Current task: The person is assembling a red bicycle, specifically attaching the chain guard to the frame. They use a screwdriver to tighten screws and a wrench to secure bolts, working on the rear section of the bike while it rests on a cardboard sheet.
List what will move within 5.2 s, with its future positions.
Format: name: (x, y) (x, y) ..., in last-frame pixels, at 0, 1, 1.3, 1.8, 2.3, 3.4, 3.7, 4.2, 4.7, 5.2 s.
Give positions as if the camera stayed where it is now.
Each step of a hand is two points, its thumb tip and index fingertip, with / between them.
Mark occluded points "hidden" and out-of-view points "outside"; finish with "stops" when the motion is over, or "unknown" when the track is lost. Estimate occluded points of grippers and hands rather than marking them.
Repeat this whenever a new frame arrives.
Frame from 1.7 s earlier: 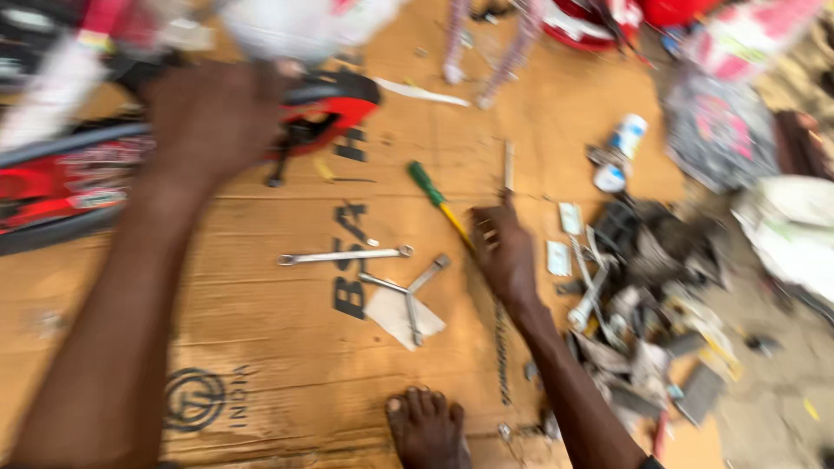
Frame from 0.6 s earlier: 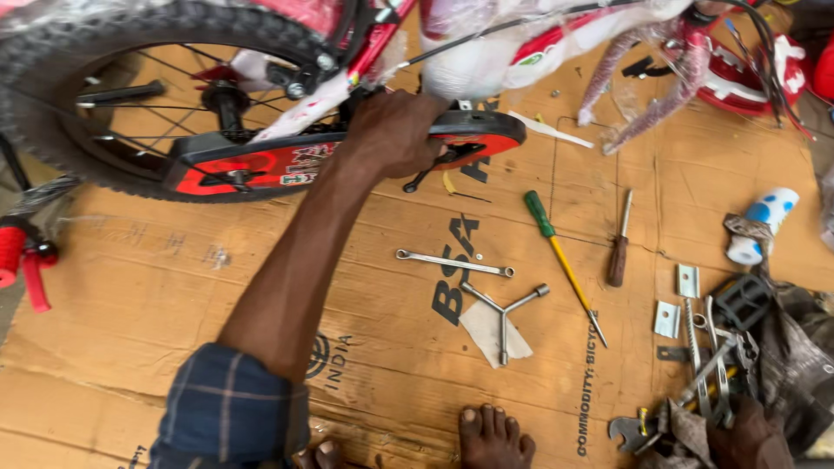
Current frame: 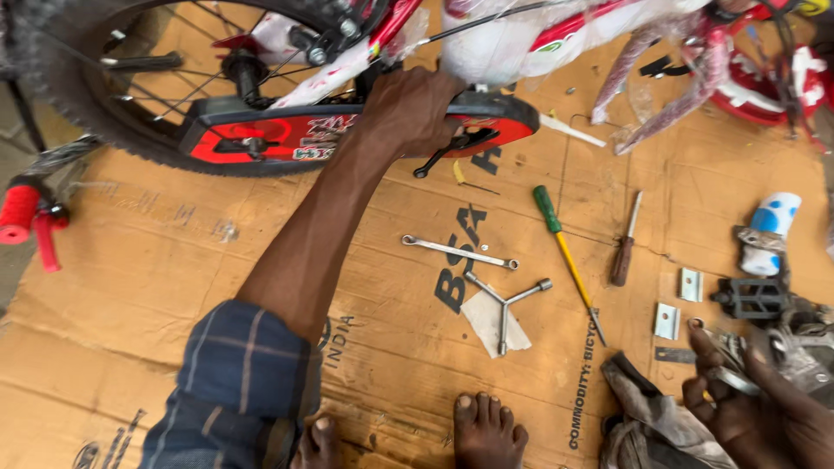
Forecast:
red children's bicycle: (371, 52) (368, 46) (370, 50) (376, 53) (374, 51) (375, 55) (374, 63) (371, 63) (372, 62) (374, 70)
silver groove-joint pliers: (743, 371) (584, 92) (502, 32) (508, 50) (510, 57) (543, 185) stops
small silver screw: (485, 246) (485, 246) (485, 246) (485, 246) (485, 246) (485, 246) (485, 246) (485, 246) (478, 255) (481, 192)
left hand: (450, 129)/(450, 106) (429, 124)/(426, 102) (424, 118)/(420, 99) (430, 118)/(424, 105) (429, 119)/(424, 104) (455, 120)/(440, 102) (460, 123)/(449, 102) (485, 109)/(465, 95) (484, 114)/(468, 95) (481, 117)/(466, 97)
right hand: (757, 354)/(732, 327) (631, 133)/(625, 68) (584, 42)/(527, 6) (597, 41)/(537, 7) (594, 40)/(533, 12) (508, 130)/(509, 88) (496, 123)/(491, 85) (504, 120)/(506, 85) (488, 256)/(485, 244) (516, 173)/(513, 173)

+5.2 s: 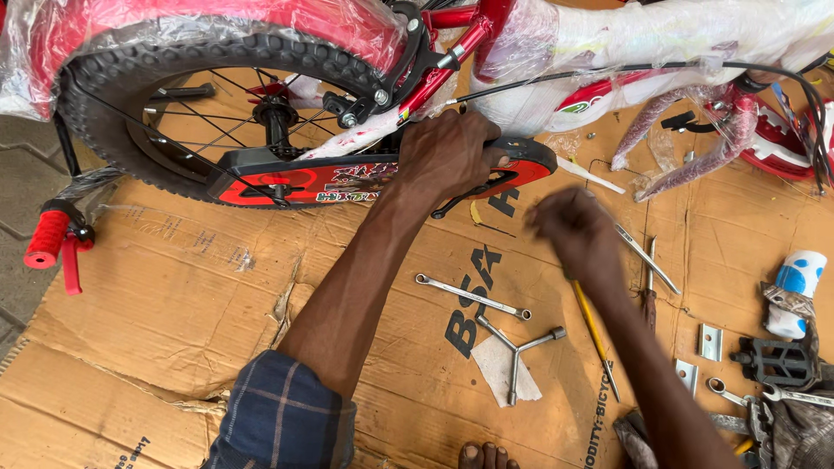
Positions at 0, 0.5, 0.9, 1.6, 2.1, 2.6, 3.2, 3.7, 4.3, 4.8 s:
small silver screw: (501, 229) (510, 150) (507, 149) hidden hidden hidden hidden hidden hidden (509, 138)
right hand: (539, 216)/(536, 215) (518, 153)/(513, 145) (520, 151)/(514, 141) (523, 145)/(515, 133) (520, 147)/(516, 136) (518, 148)/(514, 140) (530, 149)/(515, 140) (531, 148)/(520, 135) (526, 142)/(517, 131) (560, 193)/(571, 181)

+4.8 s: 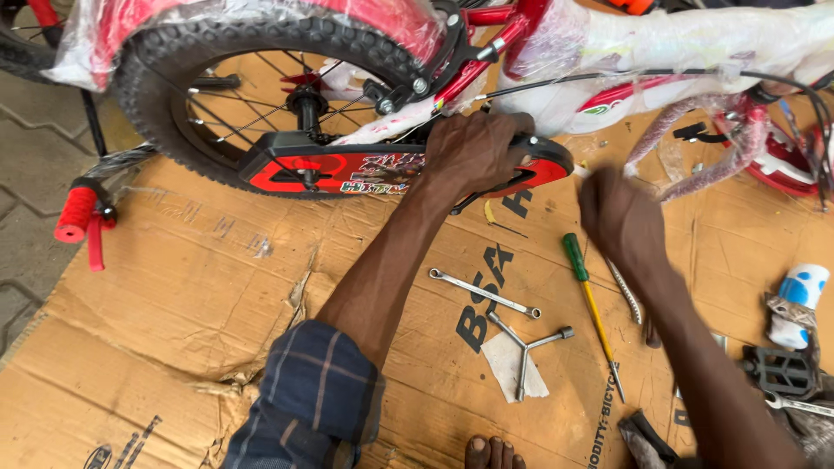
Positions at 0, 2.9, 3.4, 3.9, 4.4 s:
yellow screwdriver with green handle: (594, 313) hidden hidden (654, 62) (646, 58)

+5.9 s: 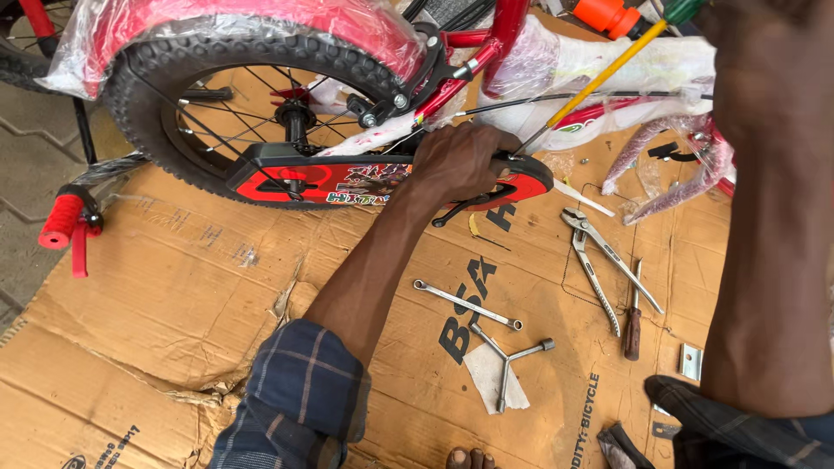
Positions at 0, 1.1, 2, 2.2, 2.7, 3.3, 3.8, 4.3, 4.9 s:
red children's bicycle: (420, 115) (425, 110) (415, 85) (419, 118) (417, 127) (405, 127) (401, 137) (397, 140) (393, 135)
red and black chain guard: (384, 180) (389, 176) (383, 170) (399, 175) (402, 165) (403, 157) (400, 164) stops
yellow screwdriver with green handle: (619, 63) (614, 65) (560, 255) (561, 248) (548, 229) (563, 313) (565, 299) (538, 297) (529, 292)
left hand: (499, 172)/(516, 149) (505, 171)/(519, 152) (522, 159)/(503, 132) (525, 142)/(511, 116) (524, 208)/(507, 143) (507, 208)/(514, 156) (517, 218)/(512, 158) (509, 215)/(508, 163) (510, 216)/(507, 163)
right hand: outside outside (568, 144)/(563, 176) (562, 141)/(562, 161) (600, 201)/(599, 200) (569, 310)/(553, 296) (564, 354)/(578, 324) (543, 359)/(555, 323) (549, 343)/(538, 321)

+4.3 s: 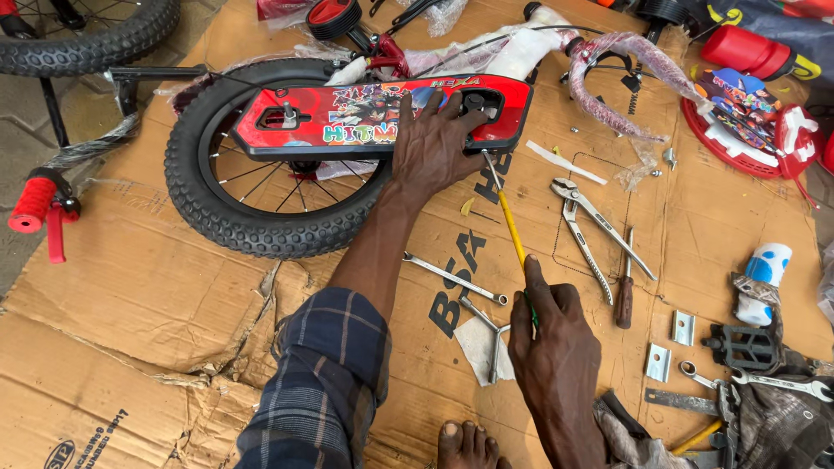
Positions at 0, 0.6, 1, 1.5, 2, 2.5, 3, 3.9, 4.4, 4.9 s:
red children's bicycle: (371, 91) (367, 87) (366, 84) (368, 90) (369, 89) (367, 87) (367, 83) (381, 74) (391, 83) (415, 72)
red and black chain guard: (374, 120) (375, 118) (374, 117) (375, 122) (376, 121) (375, 123) (377, 121) (383, 111) (396, 146) (409, 156)
yellow screwdriver with green handle: (515, 241) (508, 238) (513, 237) (513, 241) (514, 243) (516, 245) (513, 246) (513, 320) stops
left hand: (486, 168)/(483, 115) (488, 169)/(482, 115) (482, 171)/(482, 116) (484, 175)/(482, 119) (483, 173)/(482, 117) (482, 173)/(484, 118) (479, 173)/(482, 115) (359, 30)/outside (261, 71)/(217, 62) (272, 46)/(257, 42)
right hand: (521, 299)/(532, 264) (526, 283)/(516, 266) (526, 288)/(531, 268) (523, 294)/(534, 270) (532, 288)/(520, 276) (542, 288)/(524, 276) (532, 290)/(520, 276) (607, 215)/(632, 195) (668, 126)/(701, 114) (670, 136)/(683, 144)

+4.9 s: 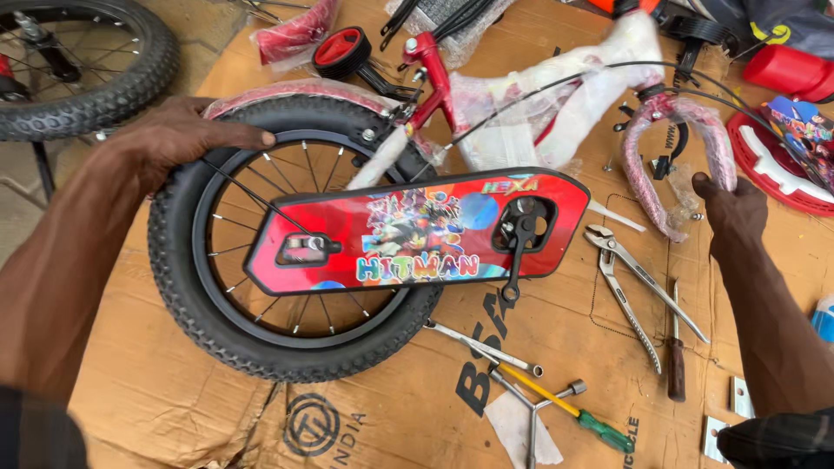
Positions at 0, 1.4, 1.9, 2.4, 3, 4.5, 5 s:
red children's bicycle: (417, 150) (413, 114) (429, 136) (443, 155) (457, 172) hidden hidden
red and black chain guard: (417, 234) (411, 184) (422, 198) (432, 210) (441, 223) hidden hidden
printed banner sheet: (782, 20) (782, 20) (782, 20) (782, 20) (782, 20) outside (819, 12)
left hand: (265, 149)/(251, 138) (296, 137)/(252, 44) unknown
right hand: (700, 181)/(714, 186) (553, 316)/(546, 306) (762, 341)/(757, 330) (748, 226)/(738, 220) (735, 149)/(729, 127) (748, 81)/(741, 79) (700, 92)/(713, 73)

